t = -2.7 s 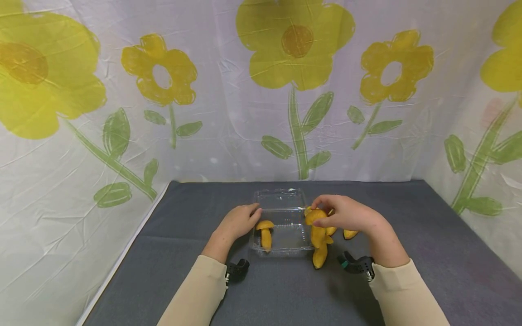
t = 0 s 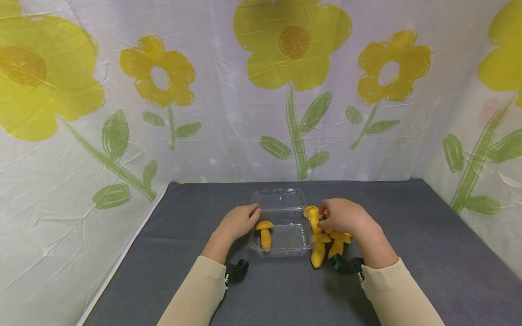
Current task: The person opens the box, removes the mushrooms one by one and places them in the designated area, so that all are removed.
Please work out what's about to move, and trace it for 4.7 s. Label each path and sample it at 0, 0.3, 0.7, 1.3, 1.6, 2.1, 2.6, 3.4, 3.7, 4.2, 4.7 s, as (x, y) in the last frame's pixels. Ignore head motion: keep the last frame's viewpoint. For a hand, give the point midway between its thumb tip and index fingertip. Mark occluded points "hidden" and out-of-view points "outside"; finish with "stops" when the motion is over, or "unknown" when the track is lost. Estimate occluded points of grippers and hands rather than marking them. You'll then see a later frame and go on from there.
yellow toy mushroom: (265, 235) (265, 235) (265, 235) (265, 235) (265, 235) (265, 235) (265, 237) (271, 236) (274, 234) (285, 229) (307, 229)
right hand: (313, 221) (300, 220) (284, 221) (272, 224) (265, 226) (260, 232) (261, 231) (267, 228) (271, 229) (280, 221) (302, 219)

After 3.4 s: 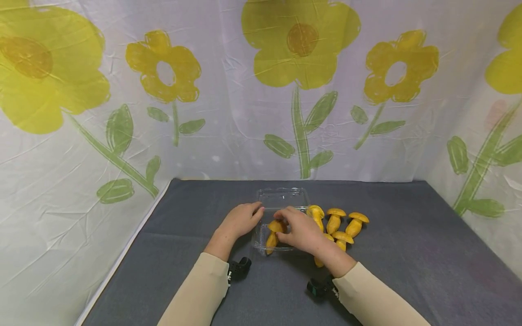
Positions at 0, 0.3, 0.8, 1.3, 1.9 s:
yellow toy mushroom: (274, 235) (277, 232) (288, 228) (311, 229) hidden
right hand: (270, 227) (274, 227) (284, 220) (306, 219) unknown

